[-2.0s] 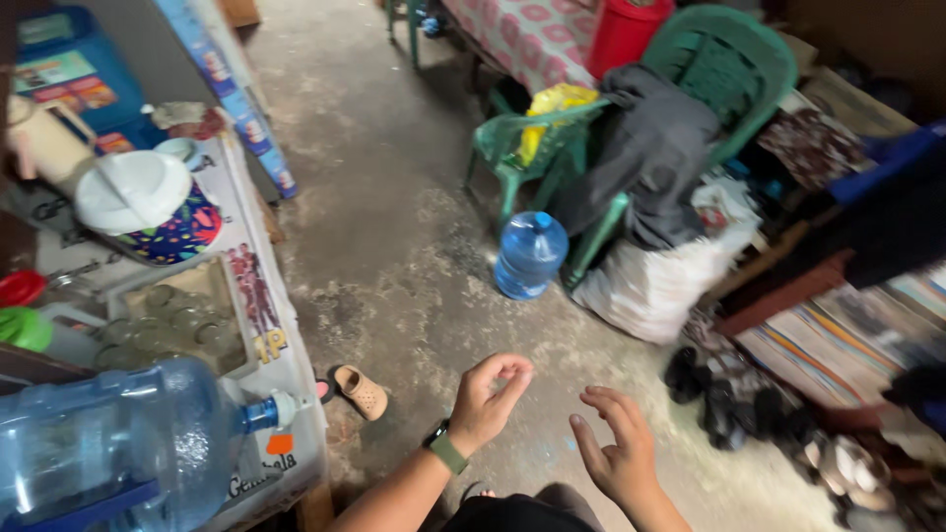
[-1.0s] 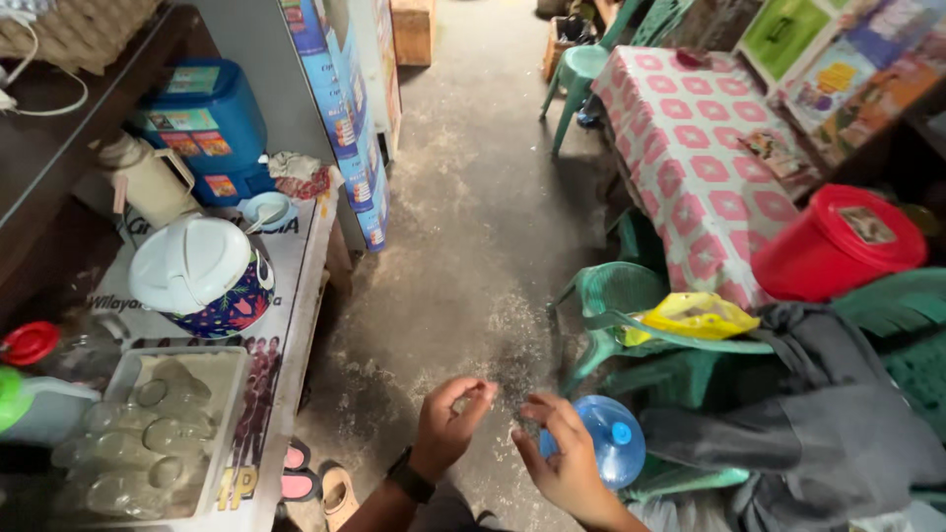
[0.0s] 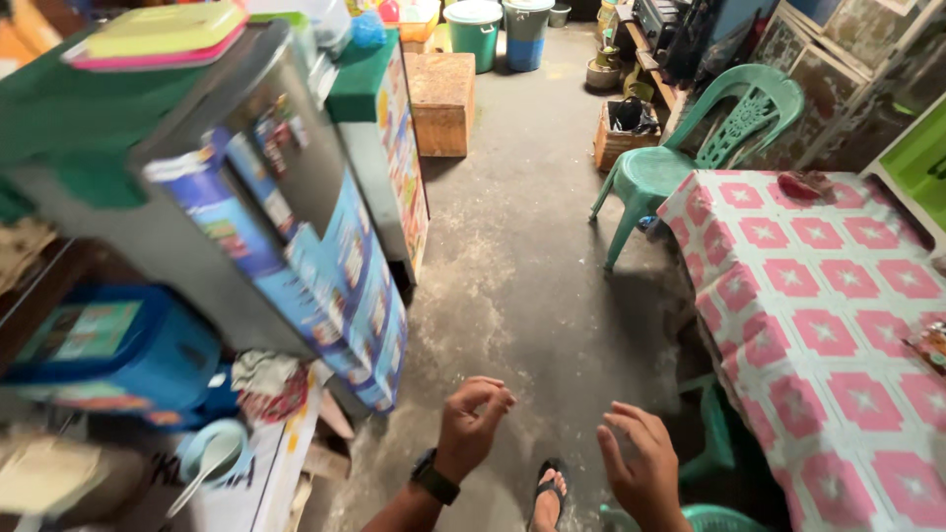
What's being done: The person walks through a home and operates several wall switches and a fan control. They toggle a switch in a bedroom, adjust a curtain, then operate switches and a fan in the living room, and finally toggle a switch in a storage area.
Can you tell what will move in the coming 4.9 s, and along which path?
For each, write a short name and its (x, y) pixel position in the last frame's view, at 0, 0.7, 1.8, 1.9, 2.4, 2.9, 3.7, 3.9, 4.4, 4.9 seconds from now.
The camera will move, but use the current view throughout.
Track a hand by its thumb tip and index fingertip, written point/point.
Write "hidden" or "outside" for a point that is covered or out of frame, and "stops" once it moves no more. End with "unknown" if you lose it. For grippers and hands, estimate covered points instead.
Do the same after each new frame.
left hand: (503, 393)/(506, 406) (506, 181)/(509, 185) (560, 32)/(561, 37) (558, 31)/(559, 34) outside outside outside outside outside outside
right hand: (600, 430)/(609, 419) (563, 170)/(566, 159) (593, 26)/(597, 31) (590, 19)/(592, 20) (588, 1)/outside outside outside outside outside outside

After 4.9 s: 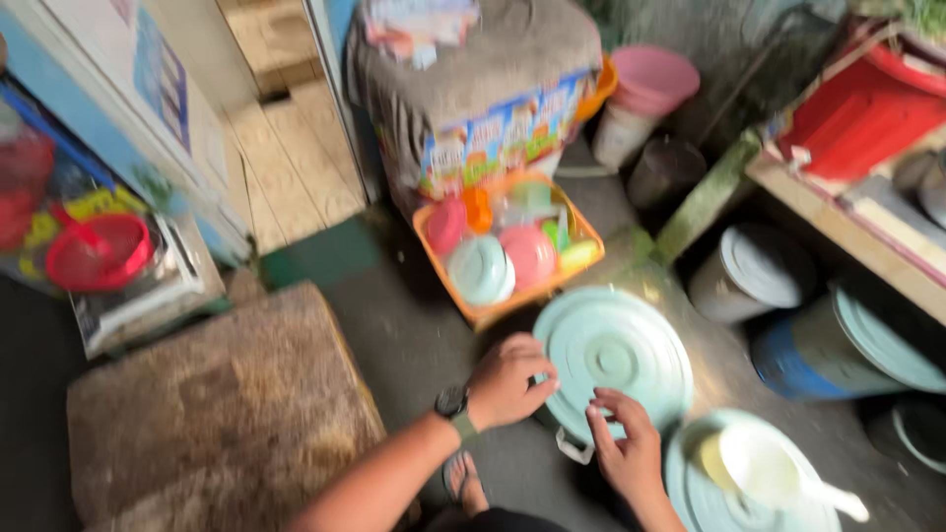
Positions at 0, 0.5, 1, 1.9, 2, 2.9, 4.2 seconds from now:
left hand: (556, 382)/(552, 375) (428, 253)/(426, 244) (381, 130)/(376, 123) outside outside outside outside
right hand: (589, 407)/(592, 399) (486, 268)/(486, 262) (422, 139)/(421, 134) (331, 25)/(334, 21) (316, 16)/(319, 11) outside outside

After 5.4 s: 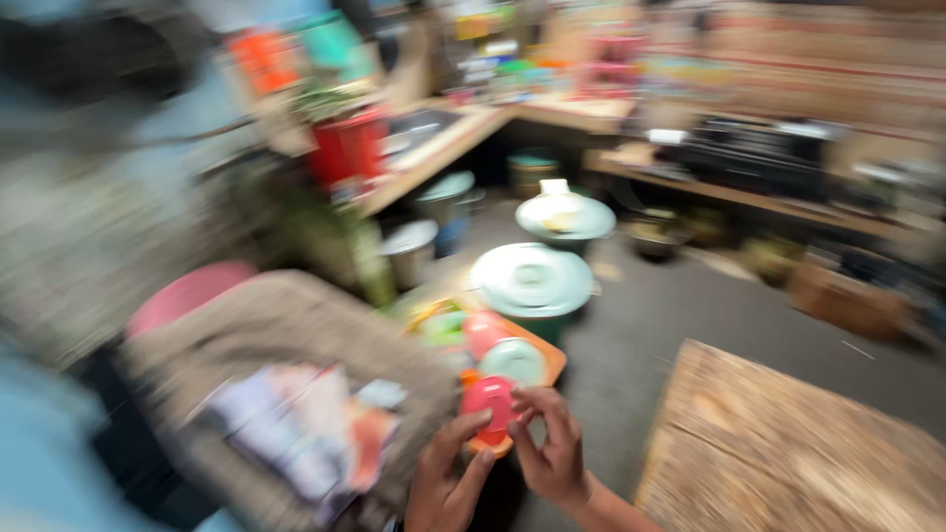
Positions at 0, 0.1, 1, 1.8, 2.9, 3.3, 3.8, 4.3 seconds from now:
left hand: (488, 454)/(482, 420) (439, 459)/(427, 424) (285, 514)/(227, 474) (294, 531)/(241, 483) outside (294, 530)/(236, 482) outside/(243, 499) (410, 481)/(390, 430)
right hand: (513, 420)/(518, 394) (457, 418)/(457, 389) outside outside outside outside outside (404, 401)/(416, 311)

